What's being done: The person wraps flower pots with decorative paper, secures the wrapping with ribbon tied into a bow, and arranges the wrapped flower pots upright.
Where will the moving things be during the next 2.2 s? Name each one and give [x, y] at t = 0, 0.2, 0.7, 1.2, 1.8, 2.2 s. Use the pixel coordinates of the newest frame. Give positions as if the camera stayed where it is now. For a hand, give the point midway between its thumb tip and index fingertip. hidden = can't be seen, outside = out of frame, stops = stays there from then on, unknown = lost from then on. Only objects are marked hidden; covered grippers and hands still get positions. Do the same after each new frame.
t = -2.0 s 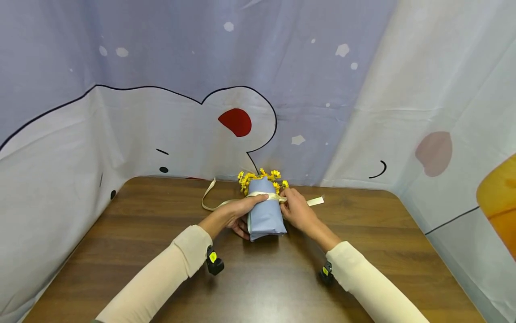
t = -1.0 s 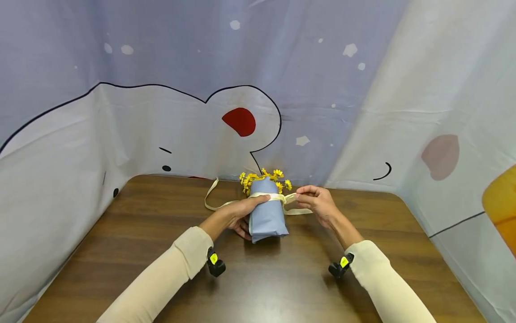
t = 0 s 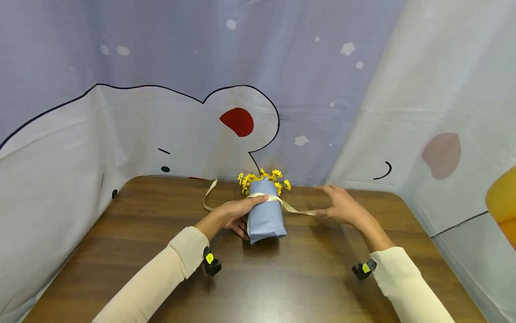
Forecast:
left hand: [262, 207] [261, 210] [249, 194] [245, 197] [239, 205] [238, 208]
right hand: [315, 201] [280, 199] [271, 201] [280, 203] [286, 207] [286, 208]

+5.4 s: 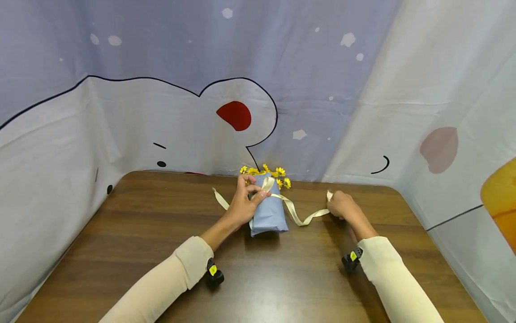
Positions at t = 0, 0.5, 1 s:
right hand: [328, 202] [311, 198] [302, 173]

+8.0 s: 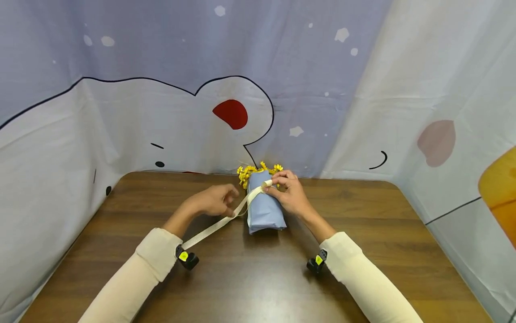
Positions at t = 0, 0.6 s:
cream ribbon: [258, 189] [266, 182]

